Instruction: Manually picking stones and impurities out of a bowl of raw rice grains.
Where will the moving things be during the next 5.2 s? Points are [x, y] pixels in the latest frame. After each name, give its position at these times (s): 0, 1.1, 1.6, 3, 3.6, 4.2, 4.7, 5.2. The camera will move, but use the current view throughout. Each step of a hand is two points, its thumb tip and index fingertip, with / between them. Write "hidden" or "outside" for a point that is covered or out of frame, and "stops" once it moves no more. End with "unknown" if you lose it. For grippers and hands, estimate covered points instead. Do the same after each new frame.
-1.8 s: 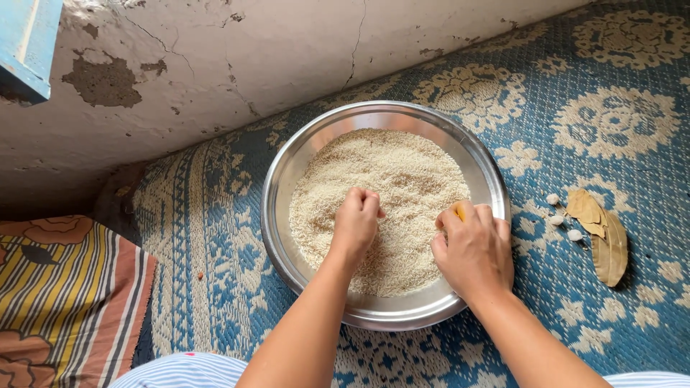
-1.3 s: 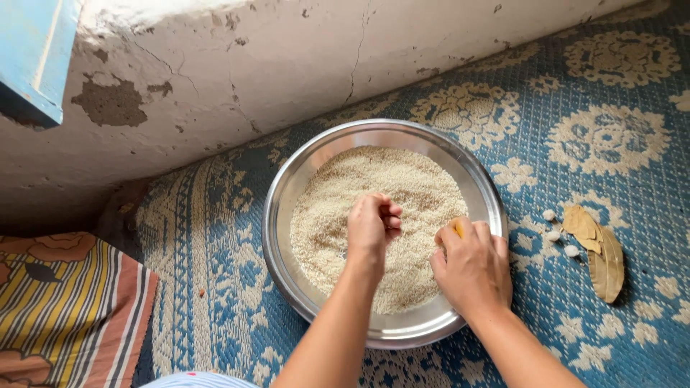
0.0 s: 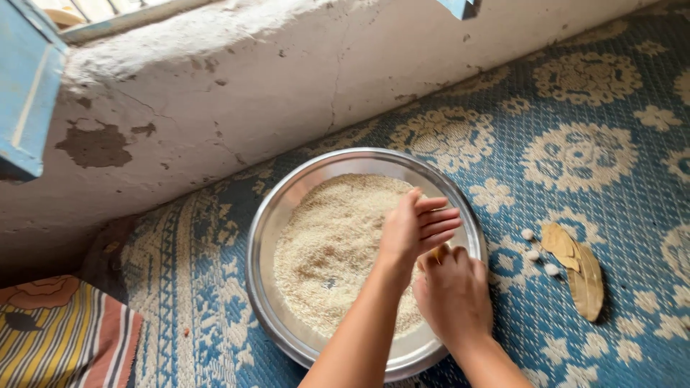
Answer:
raw white rice grains: [354, 253] [354, 253] [360, 257] [362, 258] [361, 257] [361, 255] [367, 260] [370, 263]
left hand: [412, 192]/[446, 202] [397, 205]/[395, 195] [314, 226]/[313, 221] [351, 233]/[348, 268] [369, 224]/[372, 240] [394, 259]/[398, 274] [318, 257]/[310, 229] [329, 264]/[318, 233]
right hand: [423, 276]/[432, 268] [419, 270]/[427, 258] [415, 275]/[421, 261] [415, 275]/[420, 261] [417, 275]/[422, 260] [420, 274]/[423, 256] [419, 275]/[421, 255] [413, 280]/[418, 241]

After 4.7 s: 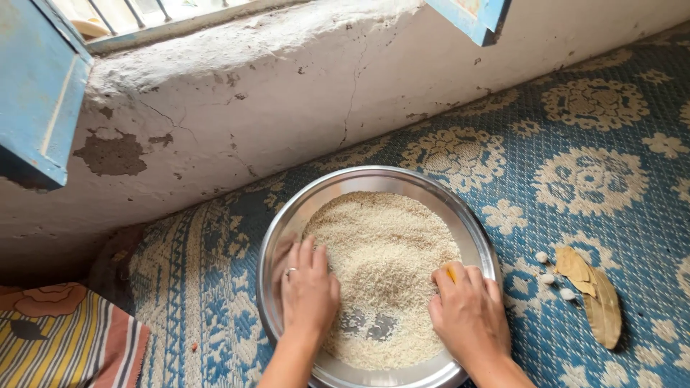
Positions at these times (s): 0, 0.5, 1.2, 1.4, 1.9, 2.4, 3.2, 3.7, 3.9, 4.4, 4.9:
left hand: [330, 274]/[322, 245] [341, 281]/[329, 249] [345, 278]/[342, 266] [358, 283]/[345, 260] [373, 303]/[350, 255] [361, 286]/[352, 257] [359, 290]/[351, 259] [342, 277]/[342, 268] [355, 285]/[356, 282] [347, 286]/[349, 276] [343, 285]/[346, 265]
right hand: [435, 295]/[436, 274] [429, 300]/[434, 260] [388, 291]/[375, 260] [400, 286]/[397, 261] [393, 299]/[402, 255] [393, 299]/[398, 258] [397, 297]/[401, 262] [379, 318]/[368, 271] [381, 311]/[380, 282] [380, 305]/[385, 266] [376, 308]/[380, 268]

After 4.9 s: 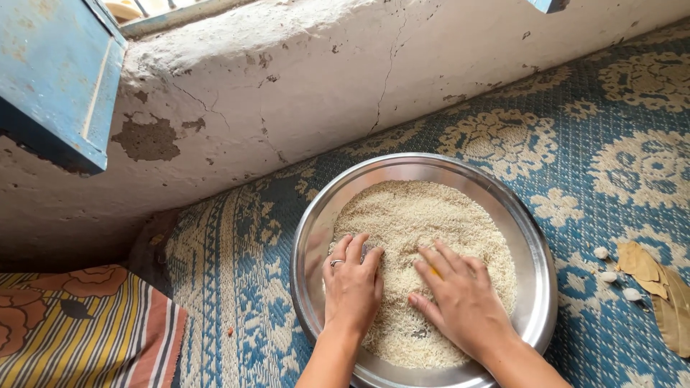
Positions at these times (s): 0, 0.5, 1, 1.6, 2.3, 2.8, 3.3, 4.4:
thin pale straw fragment: hidden hidden hidden hidden [370, 227] [391, 235] [400, 239] hidden
left hand: [375, 272]/[379, 251] [389, 259]/[382, 248] [389, 253]/[382, 248] [390, 218]/[384, 227] [382, 219]/[379, 224] [399, 238]/[399, 228] [413, 243]/[409, 231] [418, 289]/[409, 282]
right hand: [411, 297]/[415, 256] [413, 296]/[419, 254] [413, 295]/[418, 253] [414, 294]/[418, 252] [413, 292]/[420, 252] [419, 279]/[428, 240] [428, 263]/[430, 246] [473, 288]/[478, 291]

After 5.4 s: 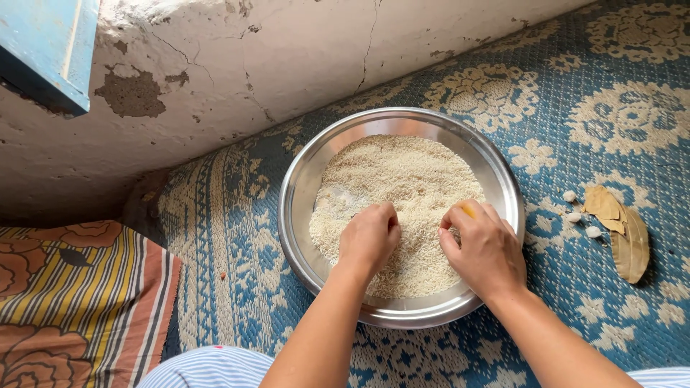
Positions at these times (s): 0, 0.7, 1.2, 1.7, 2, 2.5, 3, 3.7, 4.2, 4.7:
left hand: [394, 226]/[391, 223] [383, 203]/[389, 208] [393, 206]/[400, 211] [396, 210]/[402, 217] [385, 210]/[398, 214] [378, 219]/[384, 218] [380, 235]/[393, 218] [376, 233]/[388, 229] [387, 236]/[387, 230] [388, 241]/[391, 231]
right hand: [445, 230]/[449, 235] [441, 234]/[445, 237] [429, 213]/[431, 214] [432, 216]/[436, 218] [435, 219]/[439, 220] [447, 226]/[452, 226] [446, 229]/[450, 230] [445, 232]/[448, 233] [438, 234]/[440, 229] [438, 231]/[442, 227]

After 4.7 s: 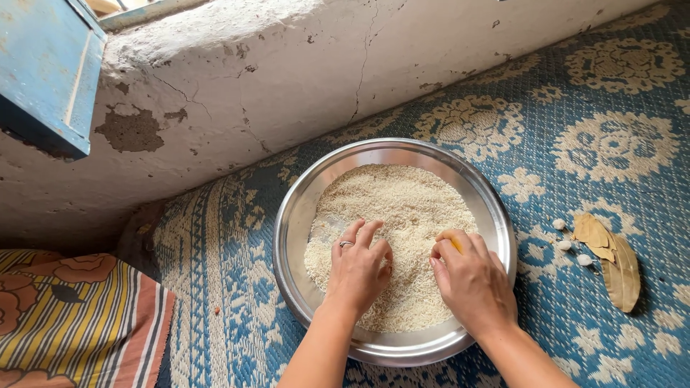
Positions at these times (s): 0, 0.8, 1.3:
left hand: [384, 271]/[387, 261] [382, 267]/[388, 257] [381, 245]/[378, 243]

